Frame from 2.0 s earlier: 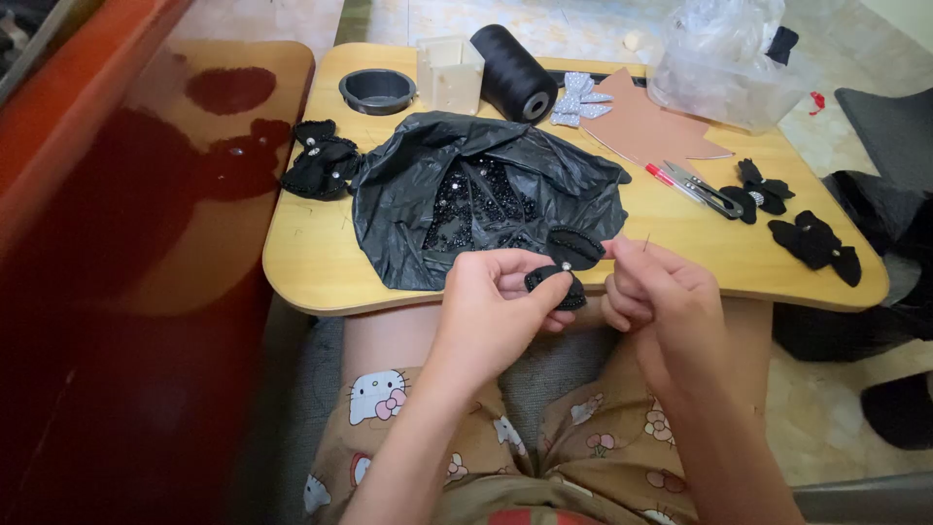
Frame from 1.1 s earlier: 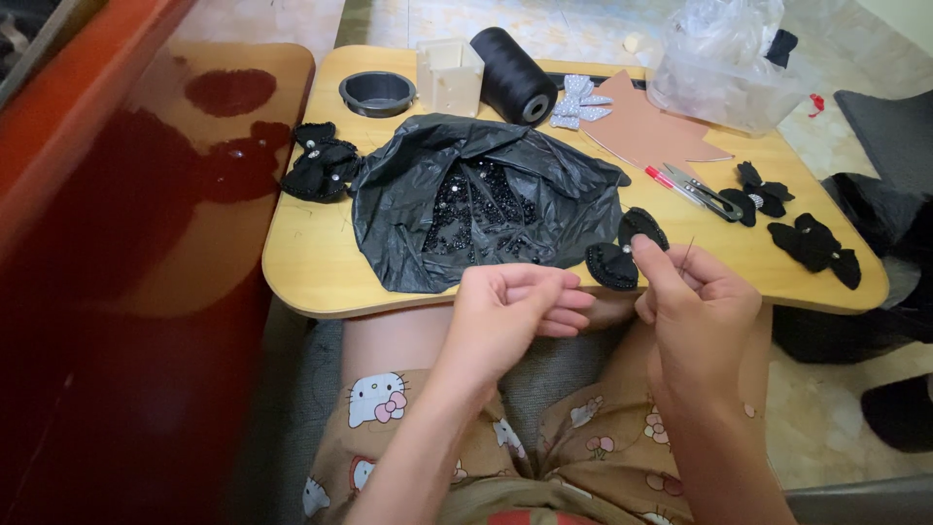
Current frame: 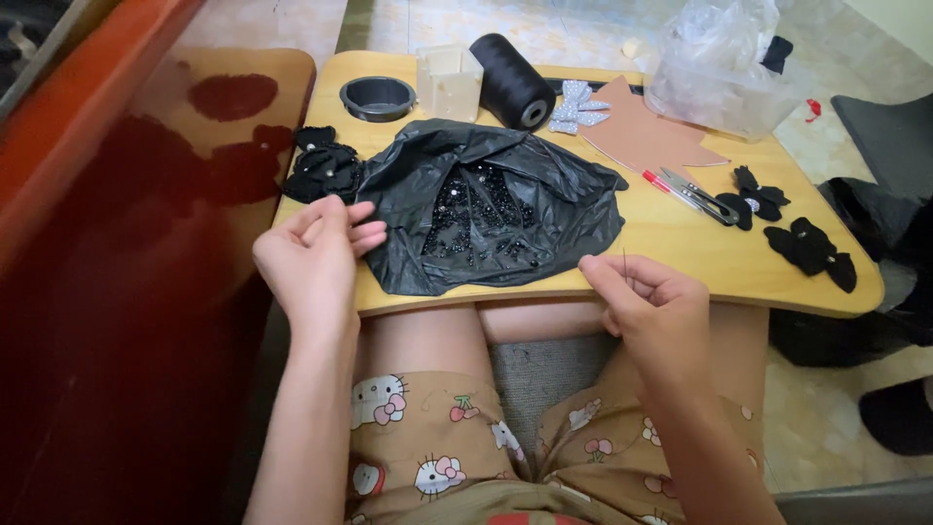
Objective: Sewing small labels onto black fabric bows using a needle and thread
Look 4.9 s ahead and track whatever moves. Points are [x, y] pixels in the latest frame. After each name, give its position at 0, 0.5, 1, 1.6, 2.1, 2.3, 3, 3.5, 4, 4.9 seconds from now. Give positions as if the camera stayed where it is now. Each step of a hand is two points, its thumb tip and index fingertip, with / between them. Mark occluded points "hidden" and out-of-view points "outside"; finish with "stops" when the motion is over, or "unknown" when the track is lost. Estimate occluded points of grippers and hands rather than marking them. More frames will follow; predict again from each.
black fabric bow with a rhinestone band: [752, 204] [752, 204] [752, 204] [752, 204] [752, 204] [752, 204] [752, 204] [752, 204] [752, 204] [729, 162]
black fabric bow with a single bead: [815, 254] [815, 254] [815, 254] [815, 254] [799, 244] [776, 230] [747, 207] [755, 210] [753, 208] [729, 199]
sewing needle with thread: [624, 264] [622, 267] [657, 263] hidden hidden hidden hidden [789, 219] hidden hidden
left hand: [332, 205]/[340, 207] [352, 220]/[328, 193] [366, 213]/[359, 206] [370, 217]/[365, 209] [368, 226]/[365, 219] stops
right hand: [588, 262]/[588, 268] [592, 269]/[594, 271] [627, 267]/[630, 264] [622, 276]/[628, 272] [780, 260]/[805, 286] [768, 250]/[777, 258] [755, 224]/[752, 231] [783, 218]/[781, 222] [747, 210]/[747, 211] [706, 183]/[731, 200]

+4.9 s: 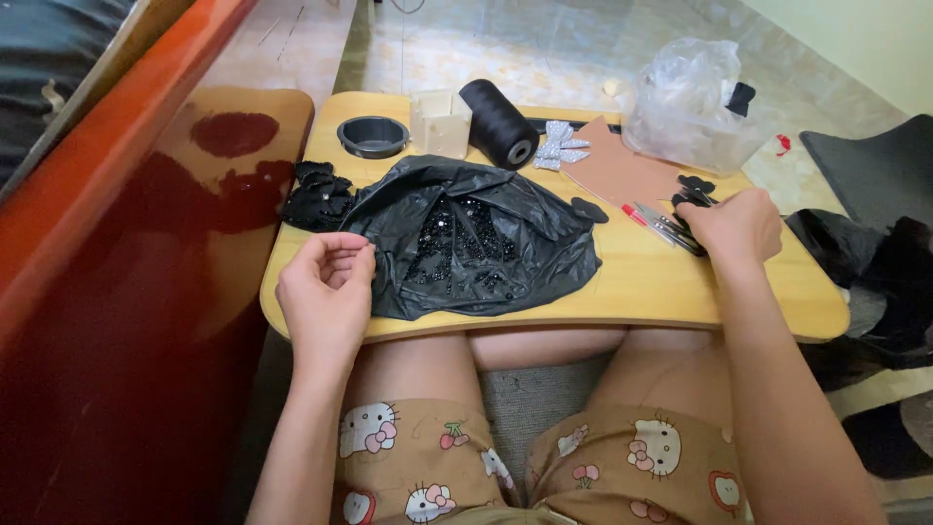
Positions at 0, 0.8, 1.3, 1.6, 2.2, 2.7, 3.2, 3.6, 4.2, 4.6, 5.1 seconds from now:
black fabric bow with a rhinestone band: [691, 197] [647, 166] [516, 255] [495, 266] [510, 281] [506, 275] [493, 310] [474, 312] [486, 280] [472, 278] [459, 276]
sewing needle with thread: hidden hidden [603, 253] [596, 257] [604, 264] [597, 279] hidden hidden hidden hidden [567, 269]
left hand: [366, 256]/[365, 249] [365, 254]/[362, 247] [529, 270]/[518, 255] [507, 265]/[503, 251] [400, 238]/[401, 242] [496, 257]/[493, 256] [505, 283]/[513, 288] [475, 255]/[488, 270] [528, 286]/[529, 285] [512, 277]/[510, 293] [492, 267]/[504, 282]
right hand: [685, 208]/[709, 224] [641, 168]/[659, 166] [538, 241]/[544, 244] [560, 241]/[555, 271] [556, 252]/[554, 272] [550, 249]/[568, 304] [538, 280]/[542, 287] [512, 321]/[521, 332] [540, 286]/[545, 309] [521, 301]/[521, 298] [587, 249]/[555, 251]

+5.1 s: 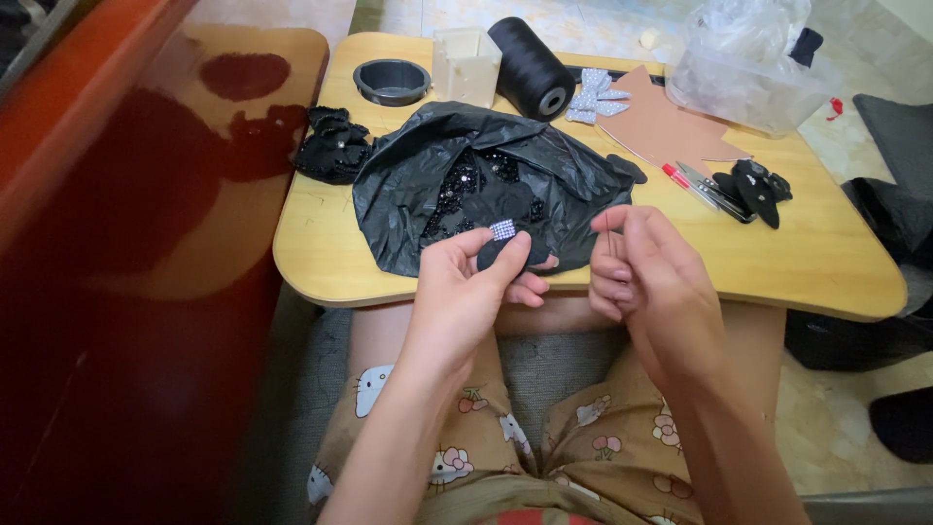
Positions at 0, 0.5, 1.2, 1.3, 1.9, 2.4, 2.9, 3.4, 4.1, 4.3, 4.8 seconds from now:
black fabric bow with a rhinestone band: [503, 230] [519, 236] [538, 245] stops
sewing needle with thread: [608, 233] [578, 241] [569, 250] stops
left hand: [524, 229]/[536, 246] [541, 242]/[550, 254] [558, 255]/[569, 262] [559, 255]/[568, 261] [560, 254]/[572, 263] [568, 251]/[569, 271] [567, 257]/[574, 269] [567, 259]/[575, 267] stops
right hand: [633, 211]/[595, 214] [595, 244]/[586, 231] [581, 249]/[577, 248] [580, 250]/[575, 252] [581, 251]/[577, 252] [569, 263]/[562, 251] [589, 247]/[583, 248] stops

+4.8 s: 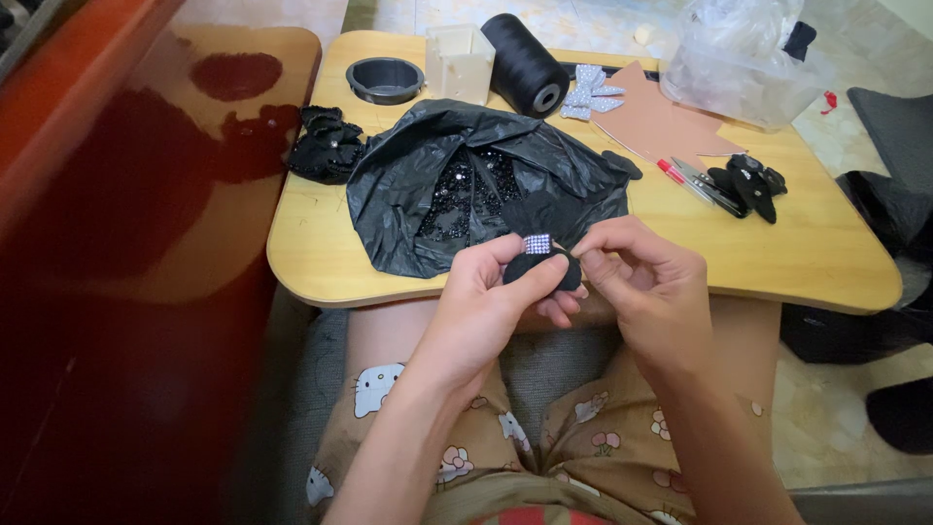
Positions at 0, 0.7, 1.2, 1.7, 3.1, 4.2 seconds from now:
black fabric bow with a rhinestone band: [538, 244] [540, 245] [540, 246] [537, 245] [413, 219] [320, 233]
sewing needle with thread: [563, 248] [562, 251] [562, 251] [560, 250] [722, 196] [645, 208]
left hand: [562, 257]/[572, 261] [563, 261]/[572, 265] [566, 260]/[573, 269] [563, 256]/[568, 268] [421, 240]/[420, 239] [335, 249]/[292, 247]
right hand: [578, 248]/[575, 253] [578, 248]/[579, 252] [580, 248]/[579, 253] [579, 256]/[572, 248] [717, 209]/[696, 214] [647, 217]/[626, 225]

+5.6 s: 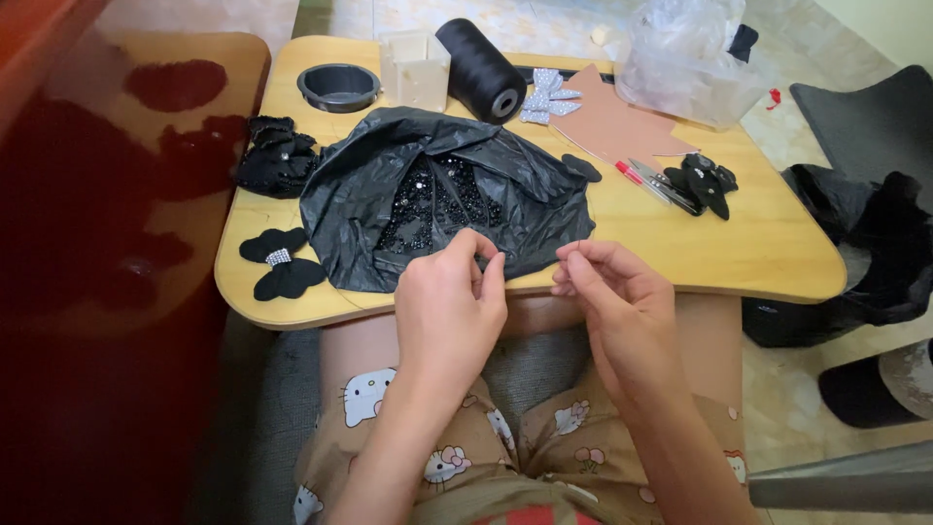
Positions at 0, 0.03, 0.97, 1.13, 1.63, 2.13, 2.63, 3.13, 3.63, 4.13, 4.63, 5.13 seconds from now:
sewing needle with thread: [577, 248] [577, 249] [486, 234] [477, 242] [471, 247] [472, 250] [474, 250] [468, 253] [481, 231] [456, 235] [454, 235] [478, 248]
left hand: [496, 267]/[491, 271] [496, 269]/[492, 273] [389, 250]/[386, 254] [376, 234]/[371, 238] stops
right hand: [577, 253]/[564, 248] [576, 253]/[562, 247] [502, 250]/[494, 240] [498, 257]/[490, 247] [496, 262]/[481, 252] [495, 264]/[482, 257] [498, 266]/[483, 258] [492, 268]/[478, 259] [495, 234]/[485, 217] [478, 241]/[468, 235] [469, 238]/[446, 234] [499, 255]/[492, 255]

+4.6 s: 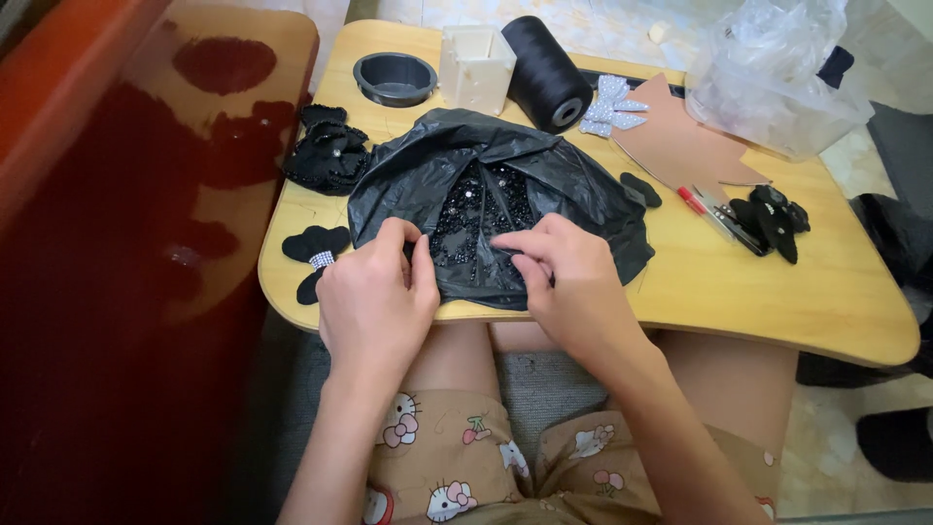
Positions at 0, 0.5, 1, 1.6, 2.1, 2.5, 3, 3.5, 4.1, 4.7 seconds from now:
sewing needle with thread: [503, 251] [526, 267] [529, 268] [525, 266] [523, 266] [518, 266] [533, 263] [532, 282] [533, 269] [533, 280]
right hand: [518, 256]/[494, 249] [548, 276]/[542, 277] [548, 279]/[541, 277] [548, 275]/[539, 274] [546, 276]/[538, 273] [540, 278]/[531, 273] [555, 278]/[543, 275] [558, 299]/[545, 296] [556, 285]/[540, 276] [554, 293]/[541, 292]

